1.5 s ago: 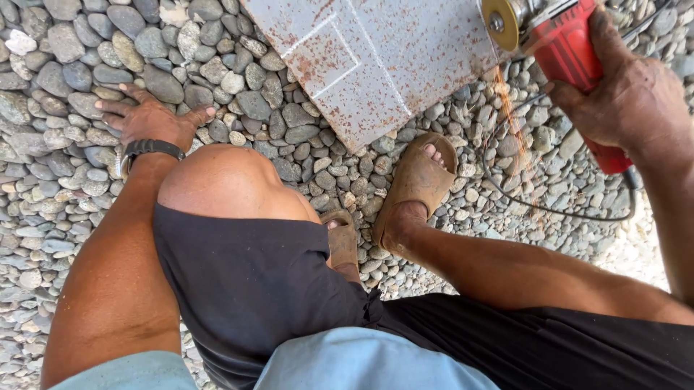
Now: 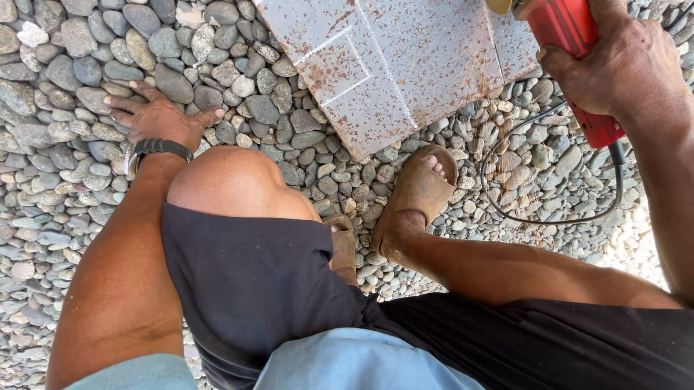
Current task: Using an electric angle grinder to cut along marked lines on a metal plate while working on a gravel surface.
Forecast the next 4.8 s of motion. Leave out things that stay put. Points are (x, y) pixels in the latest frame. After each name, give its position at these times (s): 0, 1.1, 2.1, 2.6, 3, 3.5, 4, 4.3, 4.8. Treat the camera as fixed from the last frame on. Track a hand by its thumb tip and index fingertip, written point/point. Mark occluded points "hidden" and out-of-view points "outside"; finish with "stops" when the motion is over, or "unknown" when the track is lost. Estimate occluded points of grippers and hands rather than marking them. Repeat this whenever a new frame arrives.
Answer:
red angle grinder: (566, 32) (565, 10) (563, 34) (566, 64) (568, 77) (565, 72) (567, 67) (571, 78) (569, 77)
right hand: (557, 55)/(578, 19) (544, 20)/outside (555, 54)/(578, 8) (560, 90)/(608, 14) (563, 101)/(606, 27) (556, 94)/(605, 23) (553, 91)/(607, 19) (561, 108)/(605, 32) (560, 102)/(601, 27)

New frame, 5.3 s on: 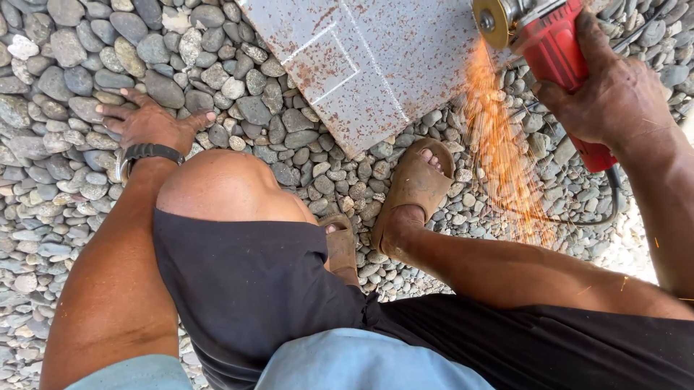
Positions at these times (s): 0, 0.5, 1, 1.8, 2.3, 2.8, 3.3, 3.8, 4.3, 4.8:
red angle grinder: (556, 58) (559, 60) (557, 65) (555, 45) (549, 26) (556, 44) (551, 17) (549, 21) (551, 37) (550, 31)
right hand: (547, 83)/(588, 5) (552, 86)/(585, 8) (550, 89)/(586, 17) (552, 71)/outside (541, 53)/outside (548, 75)/outside (538, 44)/outside (540, 51)/outside (539, 64)/outside (541, 60)/outside

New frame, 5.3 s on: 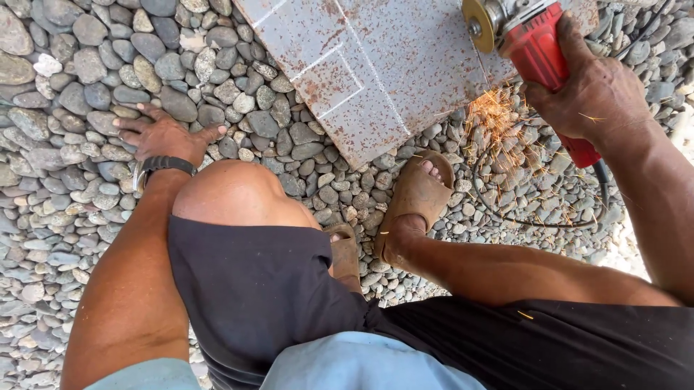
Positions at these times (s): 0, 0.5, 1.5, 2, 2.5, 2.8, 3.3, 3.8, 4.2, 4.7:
red angle grinder: (541, 60) (541, 61) (539, 34) (536, 37) (533, 17) (533, 28) (527, 9) (529, 19) (532, 28) (531, 31)
right hand: (534, 84)/(570, 12) (533, 81)/(569, 14) (537, 62)/(552, 8) (531, 64)/outside (522, 46)/outside (527, 58)/(546, 6) (517, 36)/outside (521, 47)/outside (520, 55)/outside (521, 57)/outside

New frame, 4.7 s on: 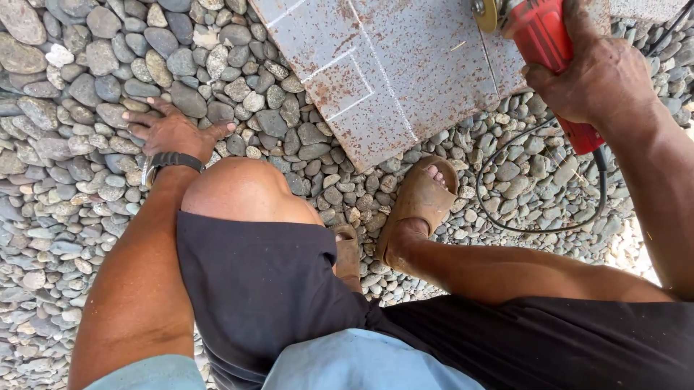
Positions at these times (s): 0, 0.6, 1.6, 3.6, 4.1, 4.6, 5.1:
red angle grinder: (547, 42) (553, 80) (540, 35) hidden outside outside outside
left hand: (235, 124)/(147, 98) (235, 123)/(147, 97) (235, 124)/(147, 98) (240, 117)/(157, 94) (270, 173)/(233, 148) (540, 193)/(538, 144) (635, 173)/(649, 124)
right hand: (535, 68)/outside (545, 106)/(585, 38) (532, 59)/(552, 9) unknown

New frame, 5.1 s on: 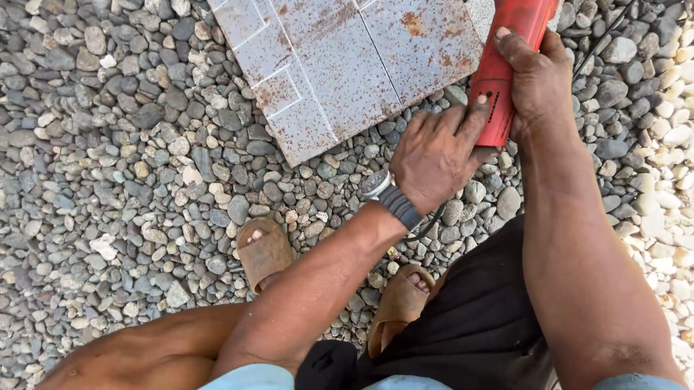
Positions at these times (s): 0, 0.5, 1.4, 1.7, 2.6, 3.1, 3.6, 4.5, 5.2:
red angle grinder: (516, 38) (545, 20) (570, 220) (573, 216) (571, 207) (573, 217) (563, 205) stops
rusty gray metal plate with marked lines: (338, 36) (338, 36) (338, 36) (344, 38) (347, 35) (347, 36) (341, 38) (327, 19) (312, 33)
left hand: (497, 156)/(484, 100) (394, 145)/(373, 118) (358, 144)/(359, 145) (361, 139)/(363, 136) (373, 132)/(371, 133) (376, 136)/(376, 133) (380, 135)/(373, 136) (367, 117)/(352, 124) (304, 131)/(310, 129)
right hand: (501, 33)/(513, 34) outside (557, 267)/(560, 262) (552, 276)/(555, 273) (539, 276)/(540, 281) (534, 265)/(534, 274) outside (489, 38)/(483, 39) (466, 75)/(465, 85)

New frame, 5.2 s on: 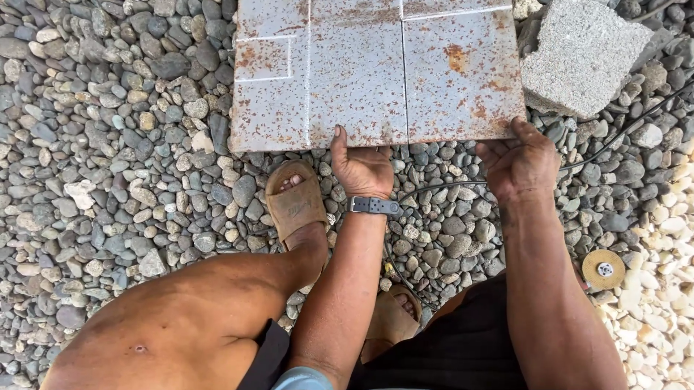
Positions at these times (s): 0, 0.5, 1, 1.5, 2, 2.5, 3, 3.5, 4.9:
red angle grinder: (594, 273) (594, 273) (594, 273) (594, 273) (594, 273) (594, 273) (594, 273) (551, 282) (541, 280)
rusty gray metal plate with marked lines: (375, 32) (380, 34) (391, 25) (488, 48) (445, 58) (438, 66) stops
left hand: (342, 131)/(343, 128) (356, 120)/(357, 120) (349, 119)/(346, 121) (389, 109)/(392, 95) (324, 122)/(329, 131) (394, 170)/(392, 177) (390, 173)/(388, 178) (387, 170)/(385, 180) (393, 171)/(393, 168)
right hand: (520, 123)/(517, 132) (536, 102)/(529, 110) (547, 107)/(544, 110) (549, 216)/(544, 215) (415, 200)/(415, 203) (441, 199)/(451, 198) (561, 295)/(587, 324) (512, 301)/(513, 295) (575, 105)/(569, 94)

